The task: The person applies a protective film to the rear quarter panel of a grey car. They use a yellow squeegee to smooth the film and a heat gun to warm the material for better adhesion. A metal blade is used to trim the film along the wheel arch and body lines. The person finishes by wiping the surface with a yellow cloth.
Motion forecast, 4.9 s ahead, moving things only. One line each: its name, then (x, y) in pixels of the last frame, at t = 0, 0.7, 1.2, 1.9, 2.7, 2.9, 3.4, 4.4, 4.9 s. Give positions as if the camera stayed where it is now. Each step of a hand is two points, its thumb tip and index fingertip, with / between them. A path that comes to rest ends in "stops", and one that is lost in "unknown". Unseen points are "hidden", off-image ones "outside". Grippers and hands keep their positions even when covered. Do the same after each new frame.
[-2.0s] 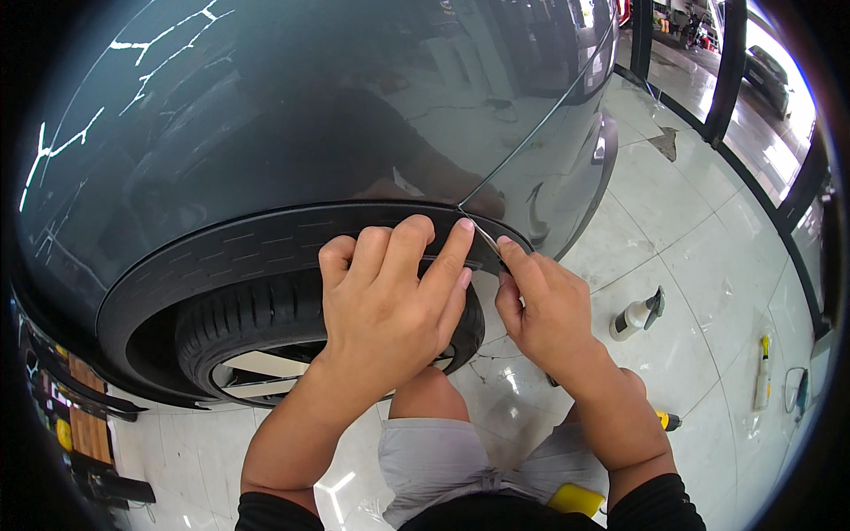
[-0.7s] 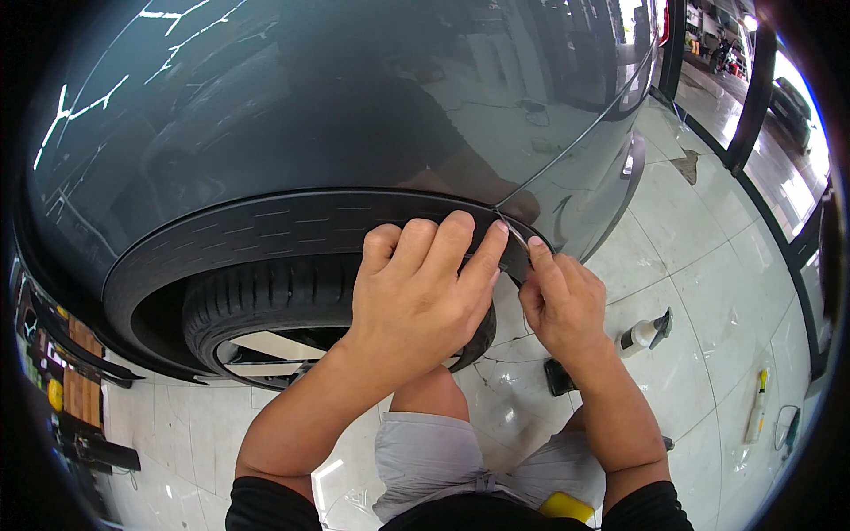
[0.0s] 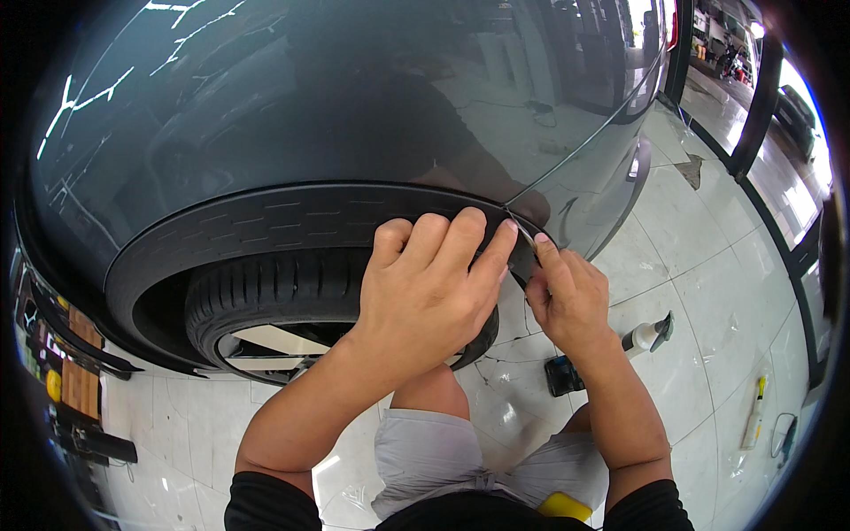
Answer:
slim metal blade knife: (526, 234) (542, 240) (529, 233) (527, 234) (527, 232) (520, 238) (535, 245) (429, 476) (441, 483)
left hand: (489, 272)/(508, 230) (488, 273)/(502, 231) (489, 270)/(500, 223) (488, 268)/(499, 221) (492, 269)/(503, 215) (489, 279)/(499, 224) (483, 271)/(495, 238) (404, 468)/(423, 452) (415, 489)/(421, 472)
right hand: (537, 277)/(537, 233) (543, 270)/(546, 237) (544, 267)/(546, 238) (538, 270)/(542, 240) (539, 268)/(541, 237) (535, 274)/(535, 242) (544, 279)/(547, 254) (667, 420)/(670, 412) (646, 391)/(646, 387)

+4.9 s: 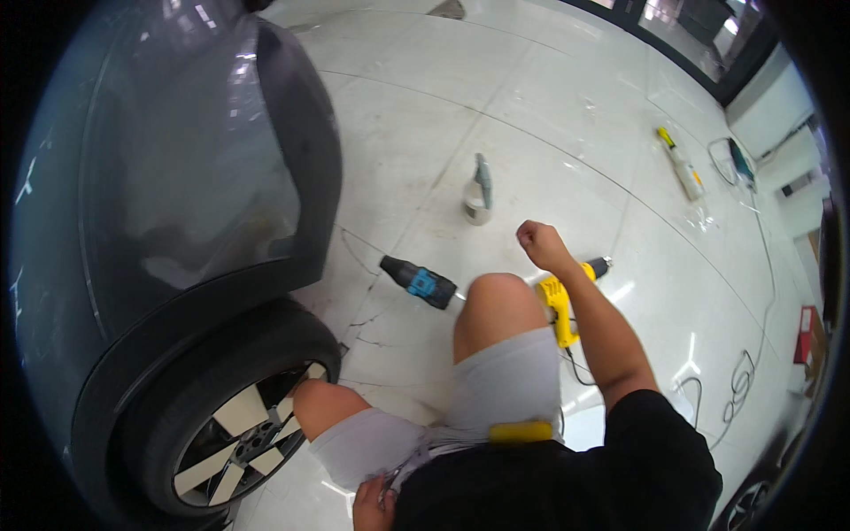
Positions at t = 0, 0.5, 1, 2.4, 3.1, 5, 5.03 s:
slim metal blade knife: (388, 483) (400, 471) hidden hidden hidden hidden hidden
yellow squeegee: (521, 431) (521, 431) (530, 428) (380, 424) (302, 372) (192, 289) (194, 291)
yellow heat gun: (560, 297) (570, 289) (448, 361) (548, 222) (582, 295) (543, 366) (543, 366)
left hand: (389, 492)/(381, 475) (351, 461)/(344, 443) (519, 423)/(521, 401) (382, 429)/(384, 408) (308, 390)/(309, 363) (342, 420)/(330, 409) (342, 420)/(330, 409)
right hand: (525, 244)/(523, 238) (552, 307)/(560, 301) (551, 334)/(545, 304) (594, 305)/(578, 279) (550, 283)/(557, 270) (229, 271)/(200, 275) (231, 273)/(203, 277)

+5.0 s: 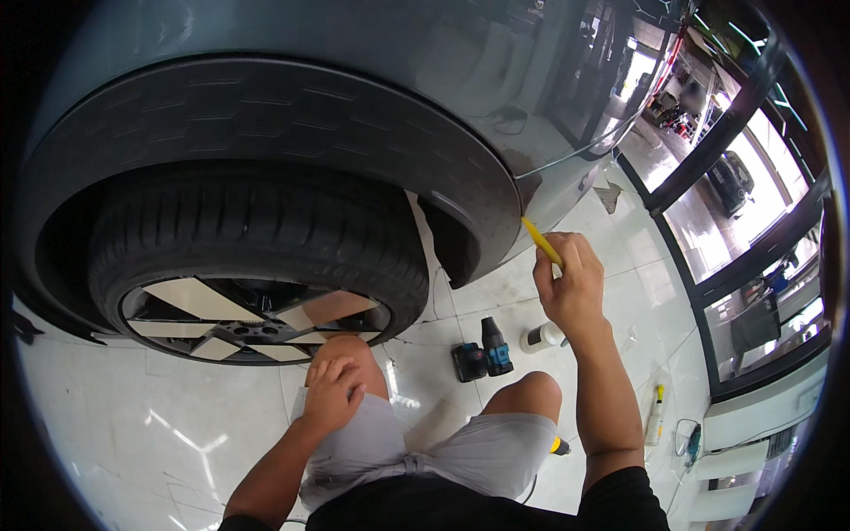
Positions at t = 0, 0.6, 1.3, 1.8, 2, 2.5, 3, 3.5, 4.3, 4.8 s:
yellow squeegee: (542, 242) (524, 265) (534, 215) (535, 206) (562, 206) (539, 198) (529, 211) (529, 208) (484, 474) (513, 479)
left hand: (362, 389)/(358, 373) (358, 388)/(355, 372) (360, 387)/(358, 373) (360, 387)/(357, 373) (360, 388)/(355, 374) (359, 387)/(356, 372) (359, 387)/(356, 371) (359, 387)/(354, 372) (345, 479)/(335, 470) (413, 422)/(403, 418)
right hand: (541, 254)/(547, 242) (517, 273)/(522, 261) (541, 246)/(542, 215) (551, 233)/(548, 207) (578, 229)/(572, 202) (573, 216)/(565, 196) (546, 231)/(544, 209) (559, 227)/(551, 204) (484, 482)/(484, 463) (472, 445)/(473, 412)

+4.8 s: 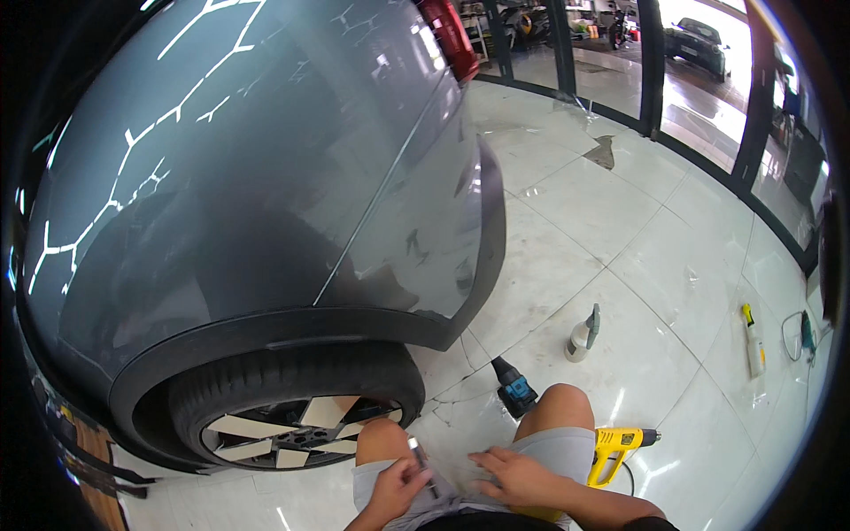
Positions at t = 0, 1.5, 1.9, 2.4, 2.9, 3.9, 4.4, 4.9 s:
slim metal blade knife: (422, 467) outside outside outside outside outside outside outside
yellow squeegee: (534, 511) (748, 153) (423, 200) (447, 73) (436, 74) (415, 107) (321, 308) (281, 358)
left hand: (431, 475)/(425, 474) outside outside outside outside outside outside unknown
right hand: (478, 487)/(475, 457) (701, 259)/(702, 246) (431, 254)/(477, 233) (441, 123)/(460, 108) (429, 127)/(444, 110) (416, 161)/(436, 140) (333, 337)/(359, 315) (304, 358)/(330, 360)

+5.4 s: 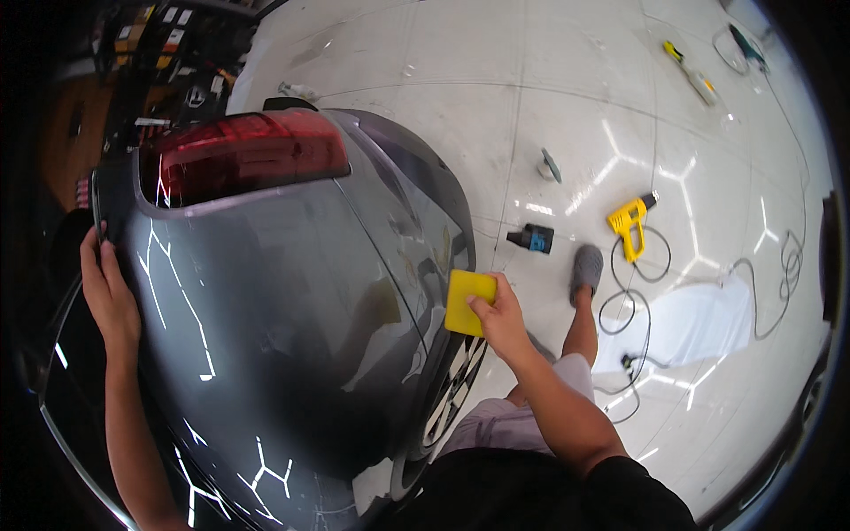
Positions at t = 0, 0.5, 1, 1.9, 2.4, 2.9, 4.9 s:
slim metal blade knife: (97, 215) (105, 285) (102, 287) hidden hidden hidden hidden
yellow squeegee: (470, 303) (401, 224) (402, 255) (433, 309) (449, 371) (446, 373) (540, 307)
left hand: (103, 242)/(98, 225) (116, 305)/(113, 289) (114, 307)/(112, 290) unknown
right hand: (469, 298)/(475, 280) (401, 222)/(395, 206) (401, 258)/(401, 243) (430, 298)/(436, 286) (445, 358)/(451, 350) (449, 353)/(449, 351) (543, 305)/(541, 293)

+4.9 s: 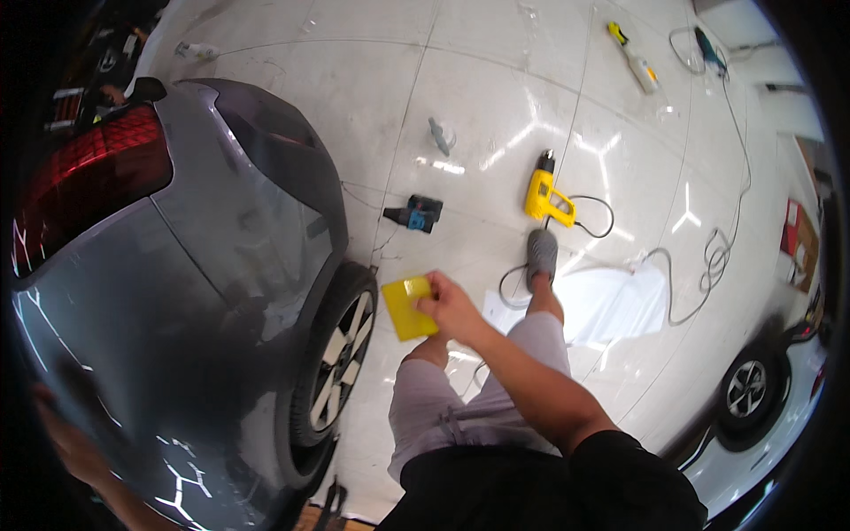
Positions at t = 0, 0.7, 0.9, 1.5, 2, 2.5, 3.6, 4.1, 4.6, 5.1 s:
slim metal blade knife: hidden (395, 271) (411, 274) (404, 260) (404, 251) (402, 272) (420, 240) (440, 225) hidden hidden
yellow squeegee: (410, 307) (418, 274) (427, 280) (414, 276) (412, 270) (412, 287) (423, 256) (436, 241) hidden hidden
yellow heat gun: (542, 192) (542, 192) (542, 192) (542, 192) (542, 192) (542, 192) (555, 185) (535, 193) (413, 294) (417, 302)
blue and black cordless blower: (416, 215) (416, 215) (414, 213) (381, 276) (385, 271) (554, 105) (583, 113) stops
left hand: (103, 397)/(102, 383) (412, 272)/(414, 273) (423, 279)/(420, 283) (409, 274)/(405, 275) (408, 267)/(406, 266) (410, 281)/(401, 284) (425, 255)/(416, 256) (431, 242)/(431, 237) (438, 249)/(440, 243) (436, 255)/(437, 247)
right hand: (414, 304)/(413, 289) (467, 204)/(453, 180) (433, 216)/(420, 194) (412, 263)/(391, 234) (421, 255)/(398, 237) (547, 120)/(550, 112) (575, 202)/(570, 188) (556, 203)/(551, 186) (464, 321)/(433, 304) (464, 317)/(433, 312)

